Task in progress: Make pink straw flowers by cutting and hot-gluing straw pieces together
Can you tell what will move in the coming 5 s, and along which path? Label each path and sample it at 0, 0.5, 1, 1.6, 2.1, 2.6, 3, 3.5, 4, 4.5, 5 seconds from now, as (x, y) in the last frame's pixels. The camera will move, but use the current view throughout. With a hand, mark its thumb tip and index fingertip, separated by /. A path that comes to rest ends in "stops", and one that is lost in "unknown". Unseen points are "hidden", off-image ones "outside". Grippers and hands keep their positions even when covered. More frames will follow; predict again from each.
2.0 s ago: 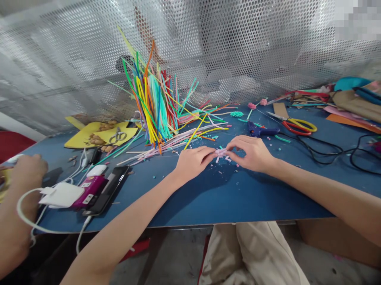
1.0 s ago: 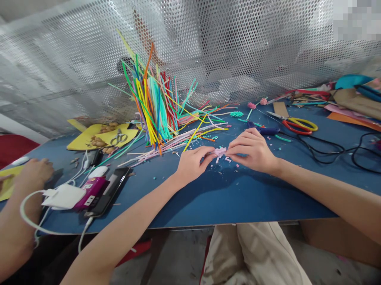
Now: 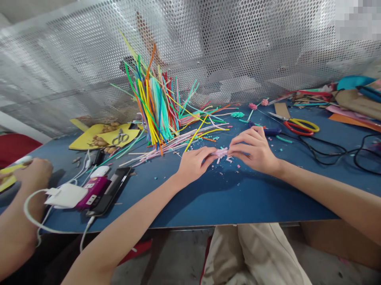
right hand: (230, 153)/(228, 153) (232, 155)/(233, 148) (235, 151)/(234, 149) (235, 151)/(233, 149) (234, 151)/(233, 150) (235, 151)/(233, 150) (235, 150)/(233, 148) (235, 150)/(233, 149) (231, 156)/(226, 145) (230, 154)/(227, 150) (230, 157)/(225, 146)

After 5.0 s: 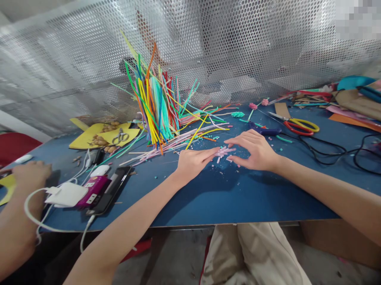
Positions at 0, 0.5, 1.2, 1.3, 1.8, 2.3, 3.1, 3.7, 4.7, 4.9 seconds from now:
pale pink straw flower: (224, 151) (224, 152) (222, 151) (222, 150) (221, 148) (226, 142) (230, 141) (223, 152) stops
left hand: (213, 156)/(219, 150) (215, 156)/(220, 151) (216, 155)/(218, 149) (216, 156)/(217, 149) (211, 151)/(214, 146) (193, 140)/(196, 139) (204, 144)/(204, 143) (212, 155)/(215, 151) stops
right hand: (230, 157)/(226, 145) (229, 156)/(226, 150) (230, 152)/(228, 146) (231, 151)/(229, 147) (232, 150)/(230, 151) (238, 145)/(236, 147) (242, 142)/(244, 147) (235, 156)/(238, 159) (235, 156)/(237, 160) (235, 156)/(235, 158)

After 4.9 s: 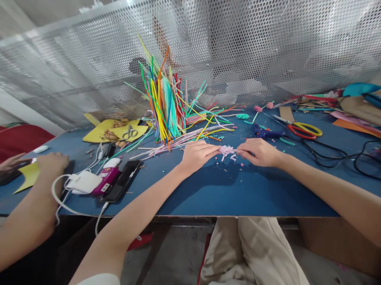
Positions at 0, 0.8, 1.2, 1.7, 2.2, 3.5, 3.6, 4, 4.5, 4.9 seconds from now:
pale pink straw flower: (227, 150) (228, 151) (227, 150) (227, 152) (228, 152) (261, 121) (261, 121) (257, 123) (238, 142) (225, 175)
left hand: (220, 153)/(221, 148) (222, 155)/(221, 152) (221, 154)/(220, 151) (220, 153)/(221, 151) (220, 154)/(219, 153) (190, 131)/(189, 132) (188, 129)/(188, 131) (196, 132)/(198, 134) (200, 132)/(202, 133) (219, 159)/(215, 155)
right hand: (239, 154)/(239, 156) (239, 153)/(236, 154) (239, 154)/(236, 155) (238, 155)/(237, 157) (239, 155)/(237, 156) (275, 120)/(271, 126) (275, 120)/(271, 126) (272, 120)/(268, 127) (250, 142)/(250, 147) (234, 189)/(239, 180)

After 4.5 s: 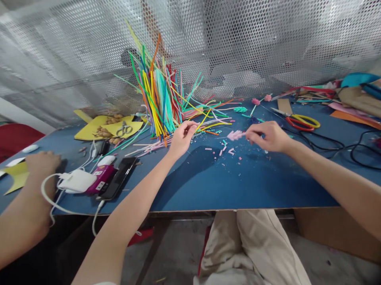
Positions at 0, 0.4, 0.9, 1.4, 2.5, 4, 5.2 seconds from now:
pale pink straw flower: (236, 135) (223, 170) (219, 167) (222, 168) stops
left hand: (196, 126)/(198, 127) (216, 153)/(212, 150) (226, 180)/(214, 168) (224, 184)/(215, 168) (224, 170)/(218, 164) (216, 144)/(219, 142) (222, 148)/(220, 147)
right hand: (248, 136)/(248, 141) (232, 183)/(237, 175) (227, 177)/(222, 174) (226, 175)/(225, 176) (230, 168)/(229, 169) (225, 153)/(226, 153) (230, 146)/(230, 145)

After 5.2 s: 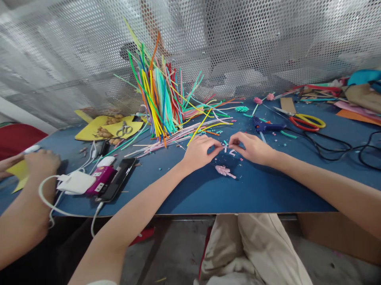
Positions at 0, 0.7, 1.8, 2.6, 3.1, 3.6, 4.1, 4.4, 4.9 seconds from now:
blue hot glue gun: (267, 126) (267, 126) (263, 125) (245, 133) stops
short pink straw piece: (225, 147) (223, 145) (217, 140) stops
left hand: (223, 149)/(220, 148) (221, 147)/(218, 147) (215, 142)/(216, 147) (217, 144)/(217, 153) stops
right hand: (231, 147)/(232, 146) (250, 127)/(248, 124) (267, 129)/(264, 121) (250, 132)/(247, 144) (248, 133)/(250, 148) stops

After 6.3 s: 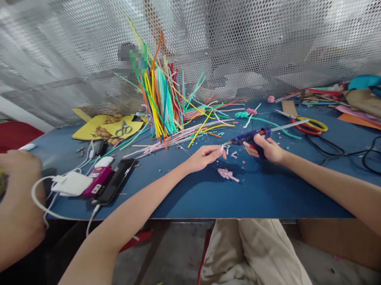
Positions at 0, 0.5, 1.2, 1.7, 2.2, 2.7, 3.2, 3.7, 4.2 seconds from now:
pale pink straw flower: (227, 174) (227, 174) (227, 174) (227, 174) (227, 174) (229, 171) (226, 146) stops
blue hot glue gun: (252, 139) (251, 138) (262, 126) (273, 129) stops
short pink straw piece: (223, 146) (222, 147) (221, 141) (229, 145) (232, 144) (243, 137) (240, 140) (237, 143) (234, 143)
left hand: (224, 151)/(224, 160) (224, 151)/(224, 161) (221, 145)/(224, 145) (227, 150)/(229, 147) (227, 154)/(227, 149) (225, 173)/(226, 169) (218, 150)/(217, 147) (221, 150)/(219, 146) (222, 151)/(220, 146)
right hand: (254, 135)/(258, 150) (251, 137)/(257, 151) (259, 130)/(255, 120) (232, 150)/(229, 145) (235, 148)/(233, 148) (250, 141)/(244, 140) (247, 142)/(242, 141) (240, 149)/(240, 150) (238, 147)/(239, 146)

